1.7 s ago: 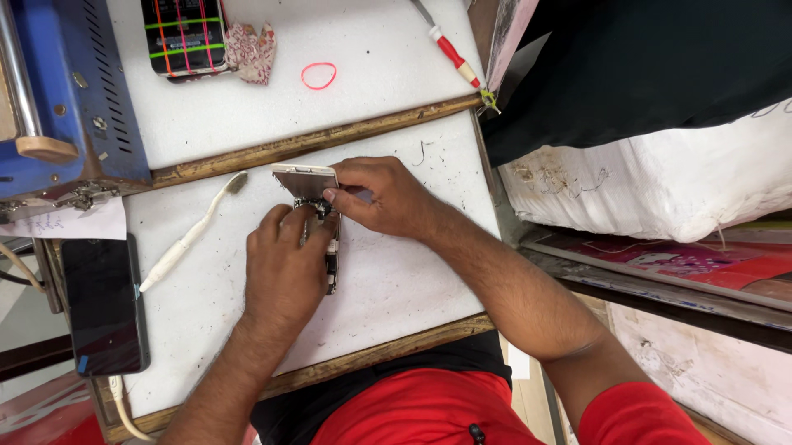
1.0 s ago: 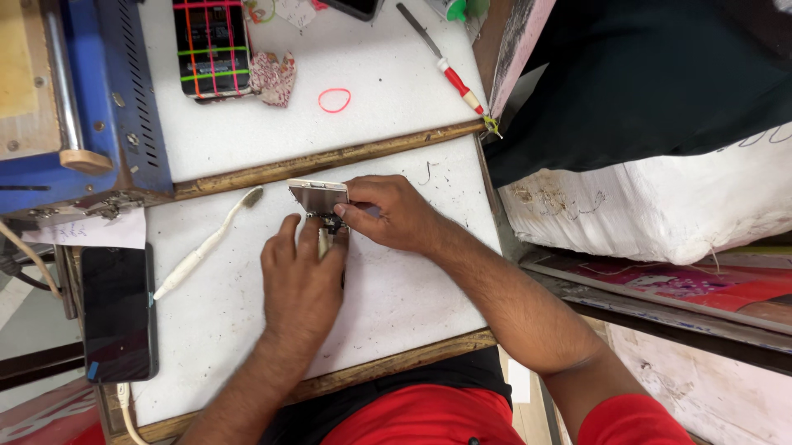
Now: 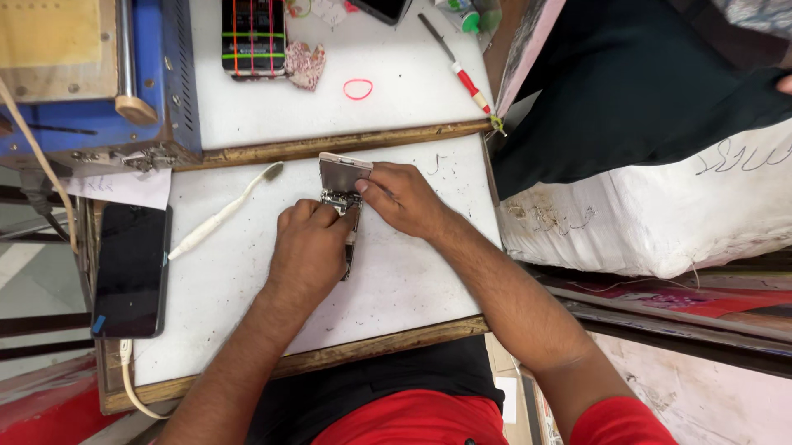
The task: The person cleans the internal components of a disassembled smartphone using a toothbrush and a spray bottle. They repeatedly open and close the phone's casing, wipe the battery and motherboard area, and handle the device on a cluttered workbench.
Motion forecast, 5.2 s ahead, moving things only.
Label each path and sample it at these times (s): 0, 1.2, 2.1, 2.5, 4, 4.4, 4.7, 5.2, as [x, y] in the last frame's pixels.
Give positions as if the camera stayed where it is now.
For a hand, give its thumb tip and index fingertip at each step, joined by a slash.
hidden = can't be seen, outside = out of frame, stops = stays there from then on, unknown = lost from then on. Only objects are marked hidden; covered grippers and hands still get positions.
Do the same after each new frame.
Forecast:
white disassembled smartphone: [340, 206] [350, 211] [349, 219] [351, 214] [351, 210] [345, 221] stops
left hand: [337, 236]/[353, 212] [353, 234]/[359, 212] [344, 261]/[354, 223] [345, 255]/[362, 215] [343, 240]/[354, 210] [292, 288]/[291, 268] [312, 295]/[309, 272] [294, 255]/[289, 232]
right hand: [357, 184]/[361, 185] [374, 189]/[379, 194] [367, 204]/[362, 192] [372, 198]/[366, 187] stops

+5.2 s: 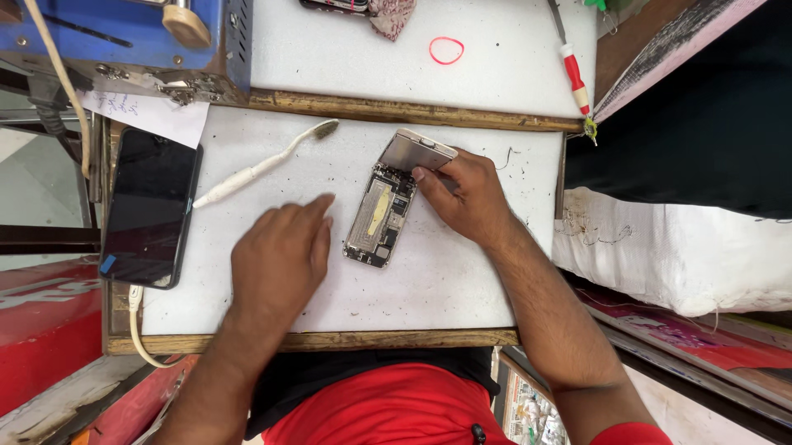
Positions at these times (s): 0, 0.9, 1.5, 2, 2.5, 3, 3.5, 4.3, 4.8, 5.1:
white disassembled smartphone: [389, 198] [386, 201] [388, 199] [391, 221] [387, 220] [387, 224] [391, 270] [416, 299] [417, 303] [402, 267]
left hand: [328, 224]/[328, 199] [413, 246]/[400, 193] [405, 233]/[401, 192] [377, 306]/[369, 255] [390, 285]/[364, 229] [399, 272]/[373, 217] [389, 294]/[369, 235] [406, 330]/[384, 262] [402, 333]/[382, 257] [386, 311]/[363, 241]
right hand: [418, 174]/[418, 168] [407, 176]/[403, 163] [409, 176]/[402, 159] [422, 229]/[388, 195] [419, 249]/[371, 188] [426, 210]/[382, 187] [423, 310]/[400, 234] [464, 335]/[451, 266] [461, 344]/[444, 271] [432, 290]/[415, 204]

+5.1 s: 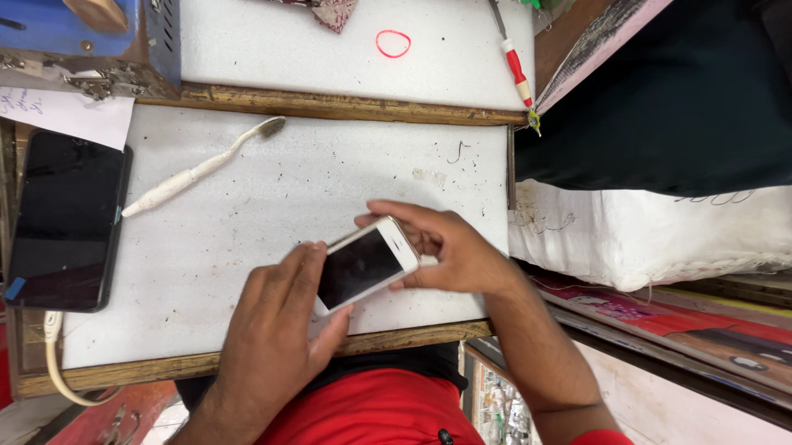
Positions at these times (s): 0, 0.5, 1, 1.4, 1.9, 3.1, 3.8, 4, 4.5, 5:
white disassembled smartphone: [359, 267] [361, 234] [348, 198] [349, 167] stops
left hand: [346, 315]/[317, 243] [403, 289]/[375, 184] [353, 257]/[328, 206] [364, 254]/[327, 200] [346, 279]/[322, 221] [339, 275]/[338, 251] [342, 277]/[341, 252] [340, 277]/[340, 252] [340, 295]/[338, 267] [285, 247]/[276, 216]
right hand: [391, 288]/[369, 202] [388, 249]/[377, 192] [357, 175]/[361, 164] [363, 137]/[366, 114] [363, 142]/[394, 71] [375, 236]/[368, 219] [381, 245]/[381, 234] [388, 277]/[382, 271] [384, 302]/[378, 295] [389, 300]/[380, 290]

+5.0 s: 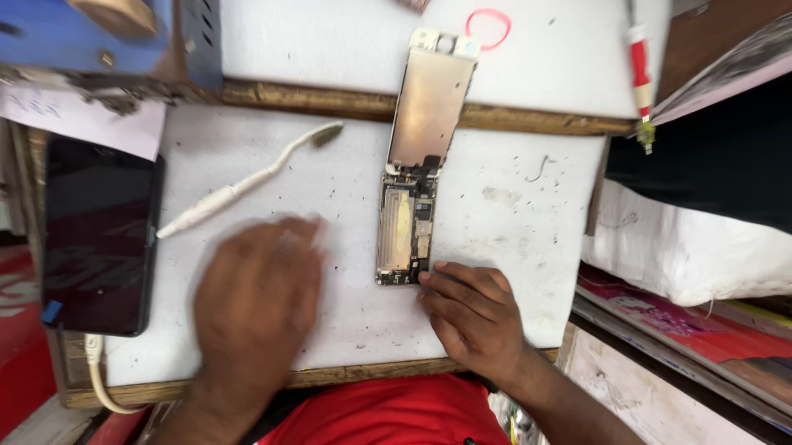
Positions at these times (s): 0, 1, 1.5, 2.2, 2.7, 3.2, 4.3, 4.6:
white toothbrush: [250, 182] hidden hidden [309, 298] [470, 222] [501, 244] [489, 235] [395, 246]
clear spray bottle: hidden hidden hidden [487, 193] [529, 176] [538, 180] [539, 186] [607, 135]
left hand: [331, 257]/[323, 225] [348, 276]/[348, 257] unknown
right hand: [434, 307]/[426, 298] outside unknown

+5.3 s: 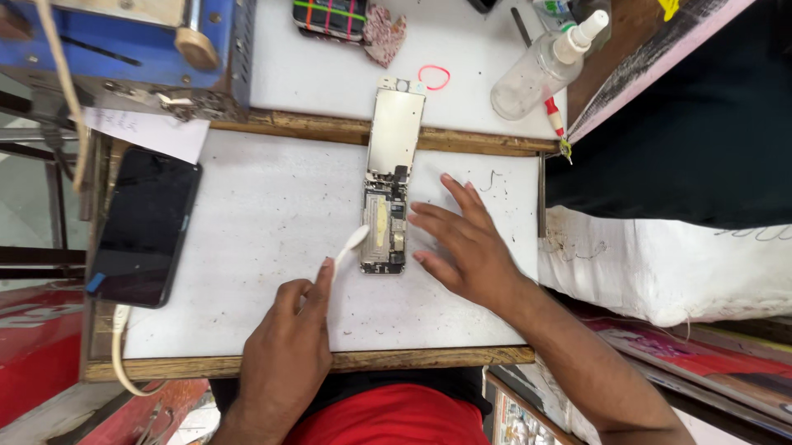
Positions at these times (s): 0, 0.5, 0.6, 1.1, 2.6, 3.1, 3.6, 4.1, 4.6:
white toothbrush: [328, 272] [355, 277] [360, 279] [371, 290] [380, 276] [371, 261] [367, 269] [368, 276] [366, 285]
left hand: [321, 318]/[327, 264] [339, 319]/[359, 267] [342, 322]/[362, 272] [359, 345]/[370, 289] [379, 334]/[378, 279] [368, 316]/[371, 263] [363, 321]/[363, 268] [369, 325]/[369, 270] [367, 328]/[368, 274]
right hand: [421, 249]/[416, 214] [397, 260]/[394, 207] [397, 265]/[393, 209] [393, 275]/[392, 208] [396, 266]/[394, 200] [392, 260]/[389, 196] stops

